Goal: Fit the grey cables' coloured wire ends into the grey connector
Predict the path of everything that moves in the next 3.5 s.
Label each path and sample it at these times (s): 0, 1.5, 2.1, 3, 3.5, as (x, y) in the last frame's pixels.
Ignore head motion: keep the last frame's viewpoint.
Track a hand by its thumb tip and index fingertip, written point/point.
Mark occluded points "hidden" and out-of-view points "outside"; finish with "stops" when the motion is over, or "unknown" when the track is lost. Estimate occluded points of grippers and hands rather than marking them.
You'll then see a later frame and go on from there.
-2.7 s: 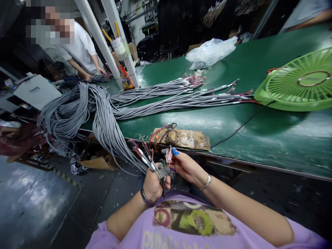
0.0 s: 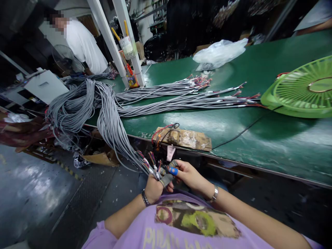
grey connector: (167, 179) (165, 174) (162, 175) (165, 171) (163, 169)
left hand: (173, 174)/(170, 182) (171, 169)/(169, 174) (167, 169)/(165, 175) (170, 166)/(167, 170) (167, 162)/(167, 168)
right hand: (169, 169)/(172, 173) (167, 163)/(169, 164) (175, 159)/(172, 164) (174, 144)/(168, 152) (175, 147)/(172, 155)

